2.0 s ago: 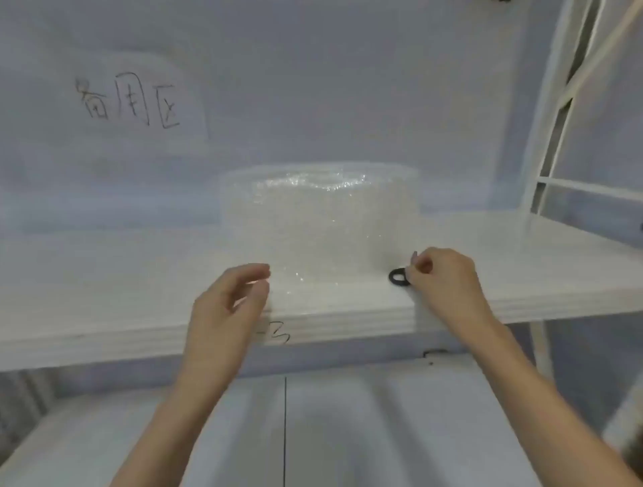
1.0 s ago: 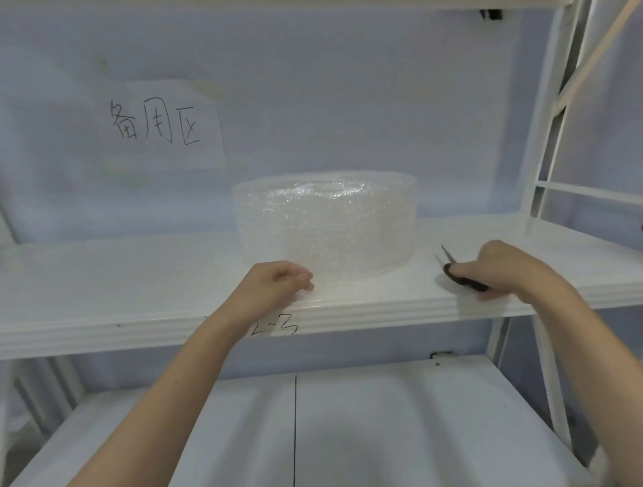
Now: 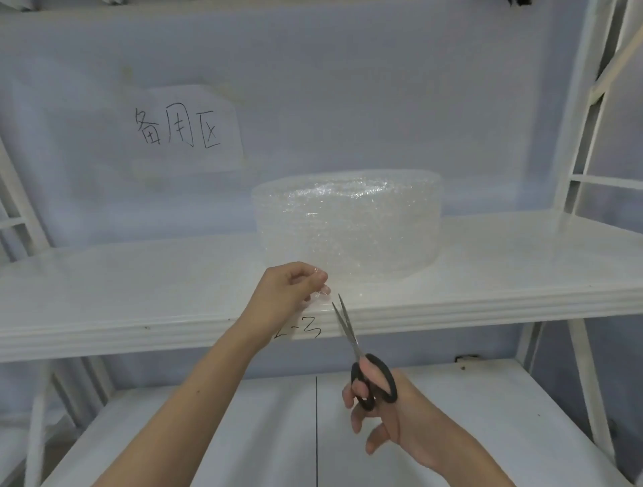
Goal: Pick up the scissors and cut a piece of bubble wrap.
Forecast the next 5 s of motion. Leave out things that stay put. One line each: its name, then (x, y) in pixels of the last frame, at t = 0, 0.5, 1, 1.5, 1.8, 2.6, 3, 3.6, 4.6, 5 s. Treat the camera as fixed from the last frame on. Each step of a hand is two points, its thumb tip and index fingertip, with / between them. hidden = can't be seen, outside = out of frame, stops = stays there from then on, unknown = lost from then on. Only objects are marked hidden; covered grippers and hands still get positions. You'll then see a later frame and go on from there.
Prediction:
black-handled scissors: (360, 358) (342, 311) (337, 312) (335, 302) (331, 301) (329, 303) (328, 297) (324, 280) (329, 288) (331, 283)
left hand: (323, 272)/(326, 280) (322, 273)/(323, 281) (320, 276)/(320, 284) (325, 283)/(322, 290) (323, 276)/(322, 288) (313, 260)/(318, 279) (316, 264)/(317, 283) (318, 272)/(317, 290) (305, 225)/(308, 249) (304, 225)/(307, 253)
right hand: (354, 360)/(363, 399) (335, 315)/(345, 349) (328, 321)/(340, 351) (320, 306)/(341, 339) (321, 309)/(332, 341) (315, 310)/(328, 344) (312, 306)/(322, 338) (313, 280)/(327, 324) (310, 294)/(328, 335) (314, 290)/(324, 327)

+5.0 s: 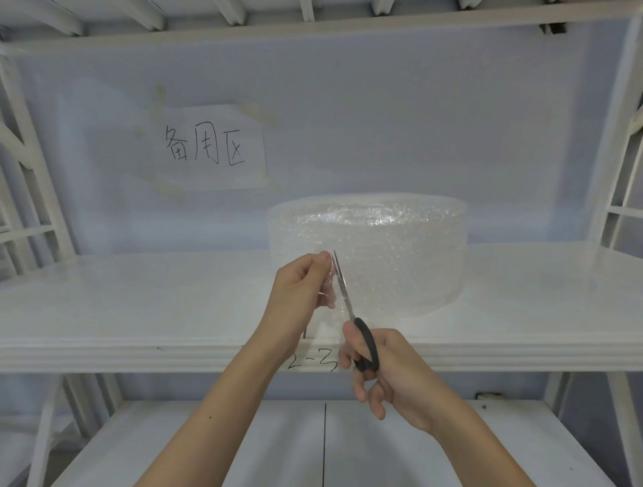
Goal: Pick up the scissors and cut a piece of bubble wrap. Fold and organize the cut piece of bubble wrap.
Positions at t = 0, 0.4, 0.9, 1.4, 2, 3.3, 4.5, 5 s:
black-handled scissors: (354, 319) (353, 308) (352, 298) (351, 287) (467, 258) (459, 305) stops
small clear bubble wrap piece: hidden hidden hidden (344, 338) (310, 312) (246, 297) (237, 281) (233, 287)
left hand: (326, 252)/(328, 282) (332, 259)/(333, 289) (339, 264)/(340, 295) (341, 282)/(353, 307) (302, 266)/(318, 273) (256, 272)/(264, 263) (237, 289)/(248, 281) (243, 283)/(248, 297)
right hand: (335, 326)/(344, 365) (335, 316)/(345, 355) (333, 300)/(347, 344) (337, 288)/(346, 333) (443, 258)/(439, 290) (261, 284)/(257, 291) (255, 273)/(254, 260) (250, 270)/(246, 257)

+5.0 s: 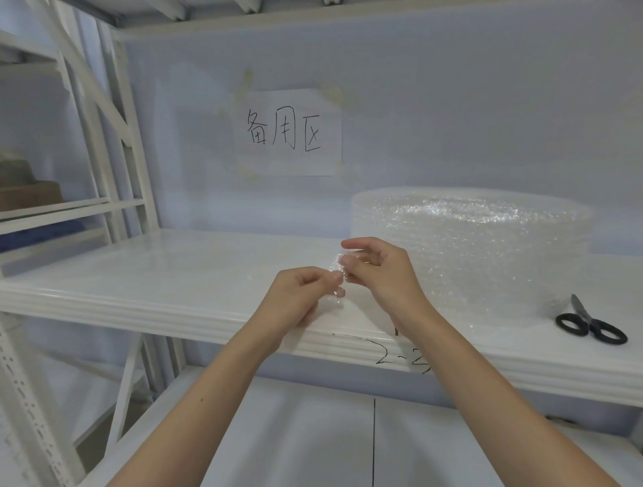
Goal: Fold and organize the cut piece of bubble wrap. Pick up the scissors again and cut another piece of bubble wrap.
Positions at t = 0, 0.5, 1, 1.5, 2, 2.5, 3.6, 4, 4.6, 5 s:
black-handled scissors: (589, 322) (589, 322) (589, 322) (589, 322) (589, 322) (586, 314) outside (527, 412) (508, 408) (494, 367)
small clear bubble wrap piece: (340, 275) (339, 270) (335, 268) (269, 271) (272, 275) stops
left hand: (338, 271)/(341, 286) (332, 276)/(335, 287) (322, 271)/(321, 273) (264, 270)/(255, 268) (261, 262)/(265, 269) (467, 295)/(466, 316) (451, 301)/(457, 308) (451, 322)/(455, 317) (458, 312)/(456, 321) (457, 312)/(451, 322)
right hand: (344, 258)/(341, 245) (347, 257)/(346, 244) (348, 252)/(350, 241) (346, 272)/(338, 261) (437, 271)/(426, 272) (586, 323)/(611, 339) outside (493, 434)/(501, 451) (502, 411)/(495, 450) (480, 366)/(480, 404)

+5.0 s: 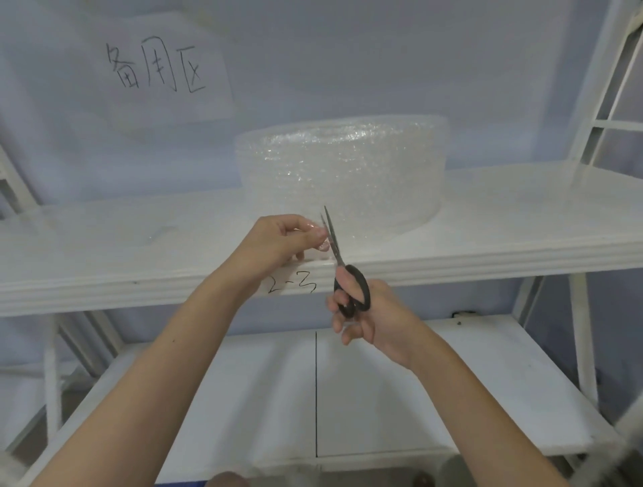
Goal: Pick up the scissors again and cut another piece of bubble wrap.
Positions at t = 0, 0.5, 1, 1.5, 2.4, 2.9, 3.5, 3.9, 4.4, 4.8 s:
black-handled scissors: (343, 268) (339, 268) (336, 276) (334, 278) (327, 258) (329, 263) (328, 264) (328, 255) stops
left hand: (327, 230)/(323, 240) (328, 245)/(322, 251) (320, 217)/(318, 242) (311, 217)/(312, 239) (317, 223)/(317, 249) (307, 206)/(305, 222) (308, 207)/(314, 222) (310, 210)/(313, 228) (302, 201)/(308, 222) (301, 188)/(303, 216)
right hand: (333, 270)/(342, 303) (321, 272)/(339, 307) (318, 282)/(334, 313) (319, 284)/(340, 317) (311, 267)/(327, 300) (312, 272)/(328, 302) (307, 276)/(327, 304) (307, 261)/(326, 296) stops

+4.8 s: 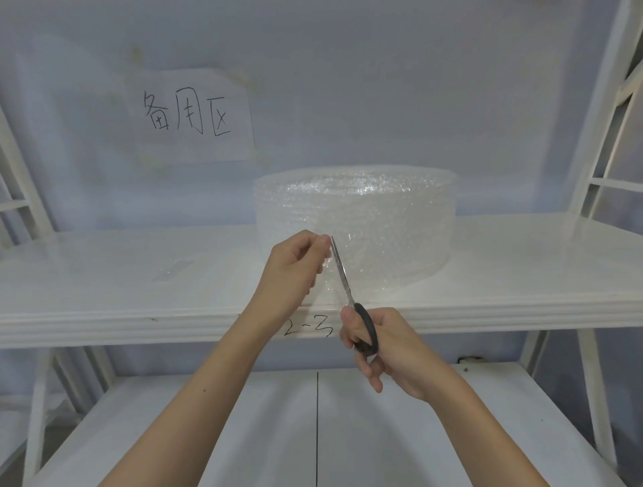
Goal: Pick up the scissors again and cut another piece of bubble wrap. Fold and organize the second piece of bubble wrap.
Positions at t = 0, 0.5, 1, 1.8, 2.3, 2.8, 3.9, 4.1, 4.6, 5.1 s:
black-handled scissors: (354, 303) (353, 292) (357, 291) (363, 268) (361, 250) (463, 233) (464, 268) (464, 273) stops
small clear bubble wrap piece: hidden hidden hidden (353, 307) (350, 312) (327, 295) (325, 287) (315, 283) (286, 284) (273, 271)
left hand: (325, 236)/(326, 262) (325, 238)/(329, 266) (330, 238)/(334, 268) (345, 258)/(340, 284) (344, 268)/(347, 295) (321, 253)/(333, 279) (321, 250)/(331, 274) (310, 250)/(321, 271) (284, 264)/(287, 256) (278, 280)/(283, 265)
right hand: (333, 308)/(348, 344) (334, 294)/(349, 334) (339, 295)/(351, 329) (352, 271)/(376, 311) (346, 254)/(353, 292) (435, 248)/(435, 253) (401, 245)/(404, 267) (314, 279)/(317, 285) (284, 273)/(280, 283) (279, 260)/(275, 254)

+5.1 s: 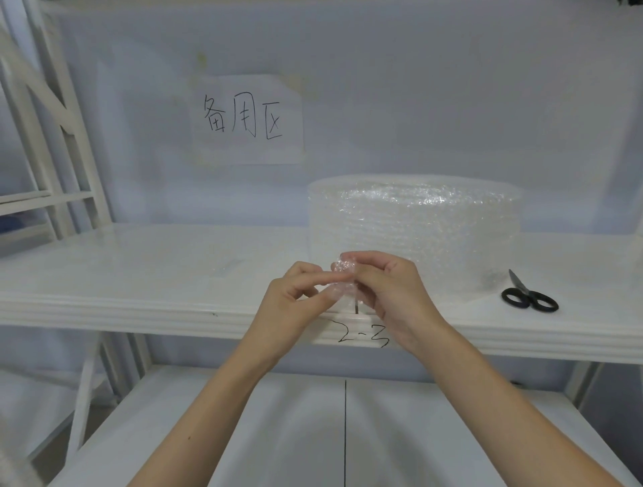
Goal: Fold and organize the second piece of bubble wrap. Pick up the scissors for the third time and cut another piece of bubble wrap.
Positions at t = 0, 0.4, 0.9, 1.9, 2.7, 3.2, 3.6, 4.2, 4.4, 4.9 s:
small clear bubble wrap piece: (343, 277) (338, 283) (347, 277) (346, 279) (319, 275) (264, 254) (250, 270) stops
left hand: (343, 286)/(351, 271) (329, 266)/(338, 252) (318, 274)/(348, 261) (340, 271)/(345, 262) (314, 273)/(310, 256) (251, 257)/(248, 247) (217, 255)/(229, 245) (283, 244)/(288, 252) (367, 267)/(363, 280) (417, 289)/(427, 288)
right hand: (344, 266)/(340, 259) (339, 275)/(336, 272) (347, 268)/(349, 265) (352, 266)/(350, 264) (331, 257)/(328, 249) (271, 242)/(275, 238) (260, 254)/(266, 247) (412, 265)/(407, 260) (521, 276)/(525, 272) (522, 290)/(561, 306)

